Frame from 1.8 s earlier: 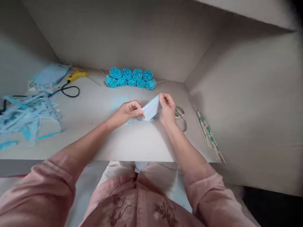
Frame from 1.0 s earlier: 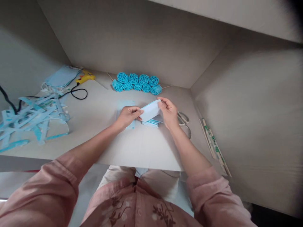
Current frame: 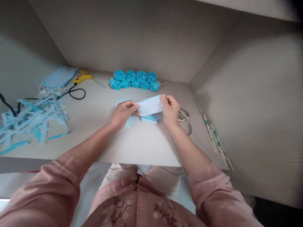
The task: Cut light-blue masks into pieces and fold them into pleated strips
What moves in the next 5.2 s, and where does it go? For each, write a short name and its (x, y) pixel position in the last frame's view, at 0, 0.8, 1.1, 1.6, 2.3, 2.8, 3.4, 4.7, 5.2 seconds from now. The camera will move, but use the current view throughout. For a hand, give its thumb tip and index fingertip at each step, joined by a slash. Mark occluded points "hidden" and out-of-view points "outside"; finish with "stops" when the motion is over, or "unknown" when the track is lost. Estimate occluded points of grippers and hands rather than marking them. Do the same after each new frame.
light-blue mask piece: (150, 105) (154, 111) (153, 109) (153, 107) (154, 109) (149, 112) (141, 105) (142, 119) (149, 105)
left hand: (142, 105)/(138, 107) (147, 113)/(143, 115) (146, 110)/(141, 112) (144, 107)/(140, 109) (147, 112)/(143, 113) (141, 105)/(143, 102) (137, 101)/(136, 102) (145, 110)/(143, 113) (139, 104)/(135, 105)
right hand: (162, 96)/(160, 101) (163, 95)/(162, 102) (164, 95)/(162, 101) (164, 96)/(162, 101) (163, 95)/(163, 101) (155, 101)/(156, 105) (143, 110)/(143, 101) (148, 105)/(148, 107) (164, 98)/(162, 99)

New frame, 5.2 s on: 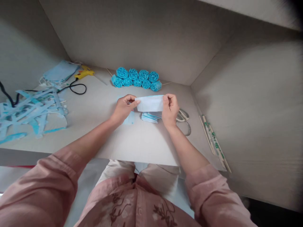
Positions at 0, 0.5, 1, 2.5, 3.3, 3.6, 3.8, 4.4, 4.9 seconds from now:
light-blue mask piece: (150, 103) (150, 104) (148, 111) (153, 107) (153, 107) (153, 107) (154, 110) (148, 113) (140, 102)
left hand: (141, 101)/(137, 102) (142, 101)/(137, 102) (145, 103)/(148, 102) (144, 111)/(136, 115) (144, 106)/(140, 108) (144, 106)/(139, 109) (148, 112)/(141, 114) (148, 110)/(149, 103) (140, 96)/(140, 99)
right hand: (165, 97)/(163, 98) (163, 97)/(162, 99) (157, 100)/(156, 102) (165, 96)/(164, 99) (163, 96)/(163, 99) (166, 96)/(165, 102) (165, 96)/(165, 102) (151, 105)/(150, 107) (141, 110)/(142, 111)

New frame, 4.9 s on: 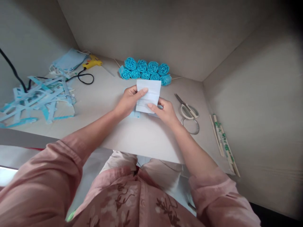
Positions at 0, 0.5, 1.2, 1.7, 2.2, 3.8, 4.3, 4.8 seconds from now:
light-blue mask piece: (148, 95) (143, 94) (146, 97) (150, 105) (159, 101) (164, 99) (152, 108) (144, 91)
left hand: (149, 88)/(148, 92) (141, 84)/(141, 91) (145, 86)/(144, 92) (153, 95)/(150, 100) (155, 100)/(149, 105) (155, 101)/(152, 102) (158, 103)/(154, 104) (140, 83)/(144, 86)
right hand: (148, 103)/(149, 105) (142, 108)/(150, 115) (154, 95)/(154, 105) (161, 92)/(159, 96) (173, 88)/(170, 94) (178, 87)/(174, 92) (156, 99)/(157, 92) (146, 105)/(151, 111)

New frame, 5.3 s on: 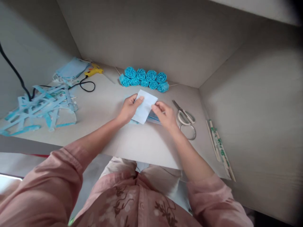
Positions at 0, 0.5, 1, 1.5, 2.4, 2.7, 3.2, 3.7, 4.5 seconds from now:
light-blue mask piece: (144, 106) (149, 117) (160, 107) (155, 113) (147, 97) (147, 105) (155, 122) (156, 128) (146, 128)
left hand: (145, 97)/(142, 103) (154, 109)/(147, 115) (149, 105)/(143, 112) (151, 106)/(152, 94) (144, 85)/(143, 92) (142, 95)/(141, 102) (154, 110)/(150, 115) (153, 126)/(145, 129) (154, 116)/(152, 114)
right hand: (150, 107)/(150, 109) (156, 104)/(157, 109) (174, 96)/(171, 102) (160, 103)/(159, 105) (148, 114)/(153, 119) (147, 120)/(146, 120) (168, 113)/(165, 107) (167, 110)/(165, 112) (149, 109)/(151, 110)

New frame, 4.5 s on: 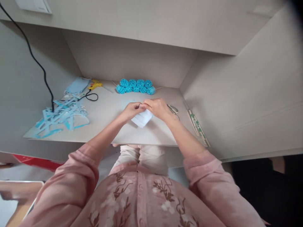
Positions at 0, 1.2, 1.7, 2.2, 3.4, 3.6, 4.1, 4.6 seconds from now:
light-blue mask piece: (143, 117) (142, 100) (145, 100) (149, 106) (154, 100) (152, 99) (147, 102) (141, 96)
left hand: (146, 108)/(145, 108) (139, 92)/(137, 98) (147, 98)/(144, 98) (152, 103)/(148, 101) (150, 103)/(146, 107) (147, 101)/(145, 103) (147, 98)/(145, 100) (138, 91)/(139, 93)
right hand: (143, 103)/(144, 105) (143, 101)/(143, 102) (148, 97)/(149, 101) (149, 96)/(148, 97) (161, 90)/(158, 94) (160, 90)/(157, 93) (149, 96)/(148, 91) (144, 102)/(148, 106)

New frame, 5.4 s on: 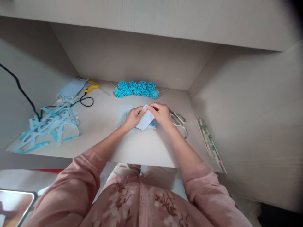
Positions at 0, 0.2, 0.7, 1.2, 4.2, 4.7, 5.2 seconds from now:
light-blue mask piece: (145, 118) (150, 111) (153, 109) (143, 112) hidden hidden hidden
white-handled scissors: (177, 117) (177, 117) (177, 117) (177, 117) (133, 133) (132, 132) (132, 129)
left hand: (147, 110)/(142, 115) (147, 110)/(143, 115) (147, 110)/(145, 110) (144, 107)/(142, 107) unknown
right hand: (148, 107)/(147, 109) (156, 101)/(154, 105) (161, 99)/(158, 103) (144, 109)/(145, 103) (136, 131)/(131, 134) (135, 130)/(131, 132) (133, 126)/(130, 129)

